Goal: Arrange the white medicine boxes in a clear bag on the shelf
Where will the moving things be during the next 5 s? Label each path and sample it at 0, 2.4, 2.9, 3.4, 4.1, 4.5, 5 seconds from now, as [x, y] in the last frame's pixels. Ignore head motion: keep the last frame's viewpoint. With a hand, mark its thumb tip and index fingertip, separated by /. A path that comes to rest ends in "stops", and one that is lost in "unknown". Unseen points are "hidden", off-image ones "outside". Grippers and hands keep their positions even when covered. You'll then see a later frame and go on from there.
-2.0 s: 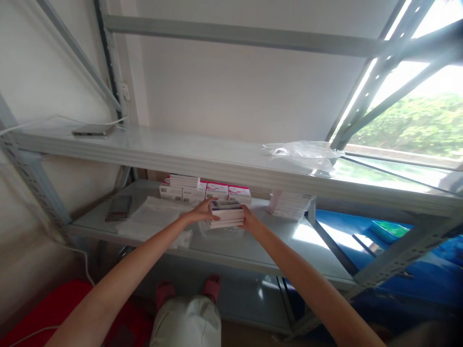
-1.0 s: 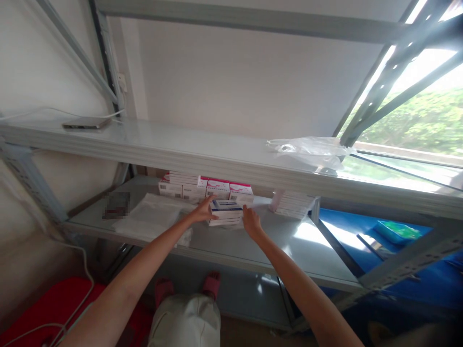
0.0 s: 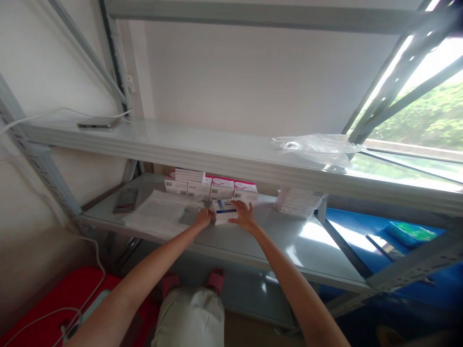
clear plastic bag: [223, 216] [233, 209] [234, 210] [232, 205] [227, 203] stops
right hand: [230, 220]/[229, 204] [259, 202]/[257, 202] [245, 205]/[248, 204] [255, 200]/[253, 201] [227, 219]/[225, 200] [228, 219]/[226, 205] [234, 214]/[235, 204]

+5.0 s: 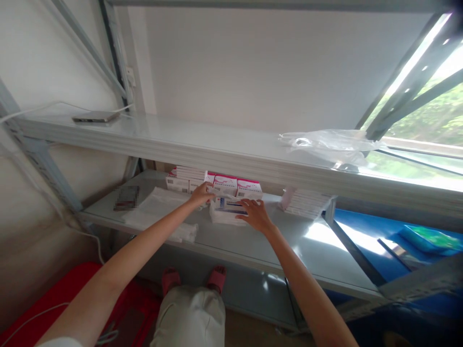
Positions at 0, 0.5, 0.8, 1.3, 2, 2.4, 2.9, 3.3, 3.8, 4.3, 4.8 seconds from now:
stack of white and blue medicine boxes: [230, 210] [232, 212] [232, 212] [231, 210] [224, 210] [221, 212] [223, 215] stops
clear plastic bag: [231, 206] [233, 206] [234, 206] [234, 204] [228, 205] [222, 208] [221, 211] [219, 211] [222, 211] [225, 211] [227, 210]
left hand: [214, 196]/[214, 187] [212, 189]/[212, 191] [214, 192]/[217, 185] [211, 186]/[212, 181] [213, 181]/[214, 179] [201, 206]/[203, 199] [204, 216]/[202, 219] [202, 215]/[201, 216] [203, 214]/[201, 216] [211, 209]/[205, 185] [218, 186]/[220, 195]
right hand: [237, 214]/[238, 203] [251, 204]/[254, 204] [257, 207]/[257, 206] [260, 203]/[259, 197] [259, 189]/[257, 189] [227, 204]/[222, 208] [224, 210]/[221, 202] [226, 221]/[218, 200] [232, 221]/[221, 200] [224, 208]/[221, 198] [243, 200]/[240, 200]

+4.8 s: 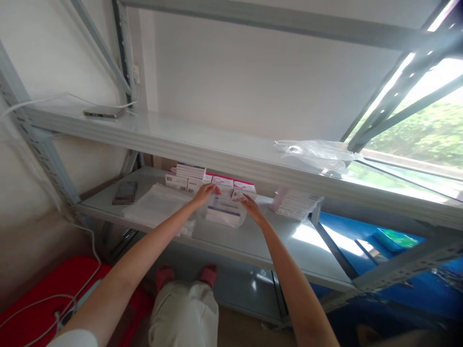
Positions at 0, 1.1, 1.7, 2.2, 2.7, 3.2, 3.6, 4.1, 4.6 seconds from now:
stack of white and blue medicine boxes: [224, 211] [230, 224] [230, 225] [235, 228] [236, 218] [236, 223] stops
clear plastic bag: [224, 207] [230, 216] [232, 218] [236, 218] [238, 211] [237, 216] stops
left hand: [218, 184]/[219, 193] [212, 190]/[208, 199] [214, 188]/[212, 195] [221, 179]/[220, 187] [222, 177]/[223, 181] [225, 190]/[224, 189] [236, 194]/[236, 194] [247, 200]/[247, 202] [235, 197]/[235, 200]
right hand: [239, 199]/[237, 199] [256, 198]/[252, 197] [265, 203]/[260, 209] [267, 194]/[264, 200] [270, 190]/[263, 191] [262, 199]/[258, 198] [250, 199]/[248, 190] [237, 201]/[237, 204] unknown

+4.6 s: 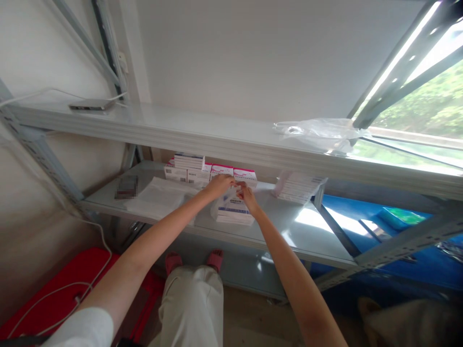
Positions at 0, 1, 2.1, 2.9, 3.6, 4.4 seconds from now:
stack of white and blue medicine boxes: [235, 210] [235, 211] [235, 211] [258, 213] [300, 206] [301, 204]
clear plastic bag: [235, 205] [235, 207] [235, 207] [258, 209] [300, 204] [302, 202]
left hand: [233, 184]/[234, 187] [235, 193]/[237, 194] [217, 209]/[218, 202] [244, 221]/[243, 198] [284, 209]/[278, 195] [287, 208]/[288, 210]

